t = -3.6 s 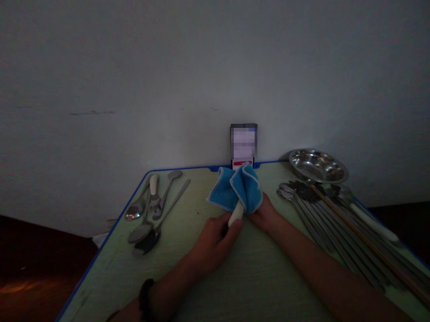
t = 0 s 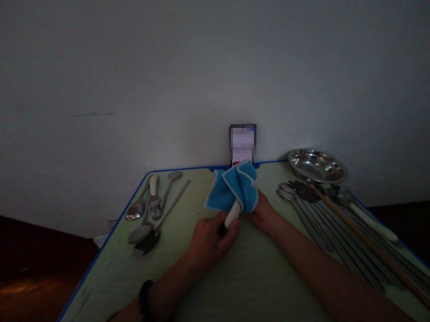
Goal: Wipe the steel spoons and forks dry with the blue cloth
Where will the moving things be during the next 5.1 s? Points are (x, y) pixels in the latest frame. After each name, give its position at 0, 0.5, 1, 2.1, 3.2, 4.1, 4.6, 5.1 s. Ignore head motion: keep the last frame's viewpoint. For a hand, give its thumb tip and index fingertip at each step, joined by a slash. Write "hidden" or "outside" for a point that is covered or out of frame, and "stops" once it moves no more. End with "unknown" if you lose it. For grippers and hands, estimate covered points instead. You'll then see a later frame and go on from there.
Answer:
blue cloth: (233, 188) (239, 190) (235, 190) (236, 190) (235, 184) (239, 181) (241, 180) (248, 186)
white-handled fork: (236, 207) (242, 212) (241, 212) (247, 213) (241, 205) (235, 200) (238, 203) (230, 197)
left hand: (236, 223)/(229, 235) (240, 234)/(234, 245) (241, 233)/(232, 243) (253, 250)/(260, 230) (247, 238)/(253, 223) (231, 222)/(239, 220) (237, 221)/(242, 218) (217, 206)/(225, 209)

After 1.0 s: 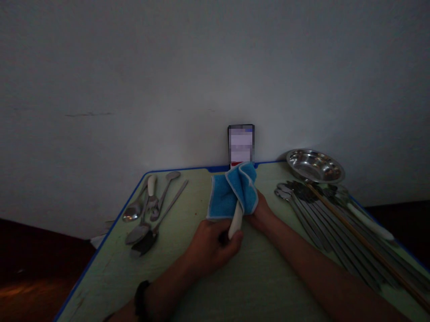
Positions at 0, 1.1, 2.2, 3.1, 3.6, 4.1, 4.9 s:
blue cloth: (233, 191) (234, 190) (233, 184) (237, 182) (239, 181) (246, 186) (235, 184)
white-handled fork: (239, 212) (244, 213) (239, 206) (232, 200) (236, 204) (228, 198) (229, 201)
left hand: (239, 234)/(230, 244) (251, 250)/(257, 231) (244, 238)/(251, 223) (229, 223)/(237, 220) (234, 221)/(240, 218) (215, 207)/(222, 210) (229, 220)/(236, 223)

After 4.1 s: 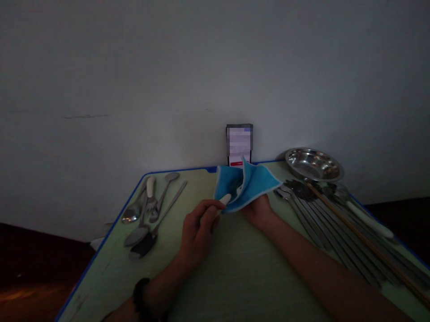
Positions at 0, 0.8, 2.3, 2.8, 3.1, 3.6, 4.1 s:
blue cloth: (245, 186) (234, 184) (249, 182) (236, 183) (236, 189) (225, 208) (225, 211)
white-handled fork: (227, 198) (228, 201) (237, 204) (223, 203) (235, 210) (236, 233) (239, 233)
left hand: (214, 207)/(222, 210) (229, 221)/(235, 223) (237, 225)/(232, 222) (228, 212)/(227, 218) (198, 197)/(201, 217) (208, 201)/(205, 214) (209, 198)/(210, 212)
right hand: (250, 172)/(240, 173) (233, 187)/(231, 183) (245, 180)/(236, 179) (232, 189)/(228, 187) (232, 190)/(232, 192) (222, 218)/(219, 216) (225, 221)/(220, 215)

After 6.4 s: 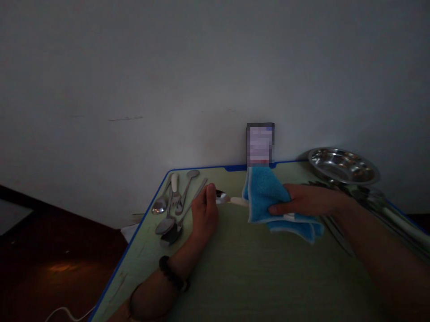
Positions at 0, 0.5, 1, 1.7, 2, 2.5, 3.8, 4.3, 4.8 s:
blue cloth: (271, 200) (250, 202) (252, 191) (260, 185) (259, 185) (259, 185) (269, 174) (267, 173) (251, 202)
white-handled fork: (234, 200) (227, 201) (235, 180) (252, 197) (249, 192) (245, 194) (251, 203) (246, 200) (224, 173)
left hand: (213, 186)/(222, 199) (220, 188)/(223, 204) (218, 189)/(226, 205) (247, 213)/(242, 204) (244, 207)/(240, 199) (246, 207)/(239, 205) (251, 215)/(246, 227) (245, 210)/(242, 224) (222, 188)/(221, 206)
right hand: (269, 212)/(269, 217) (248, 209)/(256, 217) (249, 191)/(249, 198) (259, 177)/(258, 184) (257, 179)/(253, 184) (256, 182)/(253, 183) (265, 175)/(259, 180) (262, 174)/(259, 174) (256, 179)/(243, 196)

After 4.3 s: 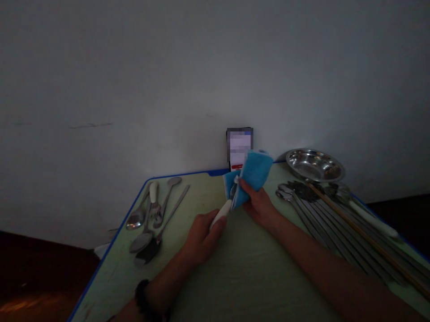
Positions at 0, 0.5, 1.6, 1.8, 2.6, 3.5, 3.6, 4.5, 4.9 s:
blue cloth: (249, 176) (234, 207) (201, 256) (197, 230) stops
white-handled fork: (226, 207) (202, 181) (172, 168) (205, 182) (296, 211) (289, 220) (289, 219) (295, 215) (304, 218)
left hand: (226, 217)/(223, 231) (199, 197)/(199, 216) (168, 187)/(169, 210) (205, 208)/(200, 208) (278, 210)/(280, 202) (298, 221)/(278, 195) (298, 220)/(280, 194) (306, 224)/(291, 190) (318, 228)/(300, 193)
right hand: (242, 179)/(240, 178) (236, 184)/(224, 202) (220, 233)/(217, 213) (229, 213)/(221, 204) (297, 200)/(288, 207) (298, 206)/(292, 185) (298, 205)/(293, 185) (334, 196)/(346, 182) (330, 193)/(344, 182)

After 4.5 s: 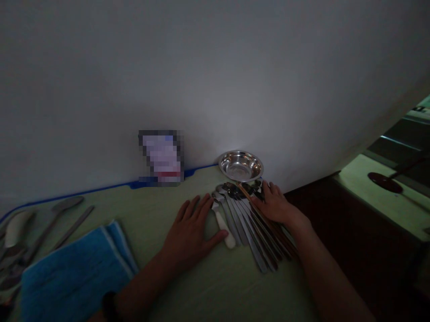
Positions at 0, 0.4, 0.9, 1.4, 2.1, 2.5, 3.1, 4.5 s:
blue cloth: (77, 275) (77, 275) (77, 275) (77, 275) (77, 275) (77, 275) (77, 275) (157, 252)
white-handled fork: (222, 222) (229, 223) (232, 224) (231, 224) (229, 220) stops
long steel spoon: (57, 244) (57, 244) (57, 244) (57, 244) (57, 244) (57, 244) (57, 244) (122, 273)
left hand: (224, 232)/(214, 198) (233, 234)/(223, 199) (232, 229)/(223, 196) (246, 249)/(226, 204) (244, 243)/(225, 203) (198, 255)/(205, 229) outside (115, 258)/(126, 259)
right hand: (253, 196)/(265, 182) (251, 195)/(264, 182) (254, 195)/(266, 182) (252, 198)/(260, 181) (246, 198)/(258, 182) (230, 203)/(234, 196) outside/(68, 311) (170, 261)/(170, 246)

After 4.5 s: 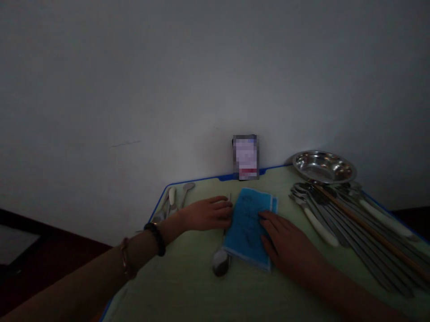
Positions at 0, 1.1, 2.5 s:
blue cloth: (250, 226) (253, 226) (265, 203)
long steel spoon: (225, 235) (243, 222) (243, 227)
left hand: (226, 221)/(230, 224) (228, 238)/(234, 229) (238, 240)/(240, 253)
right hand: (264, 236)/(259, 224) (259, 273)/(248, 232) (274, 236)/(264, 211)

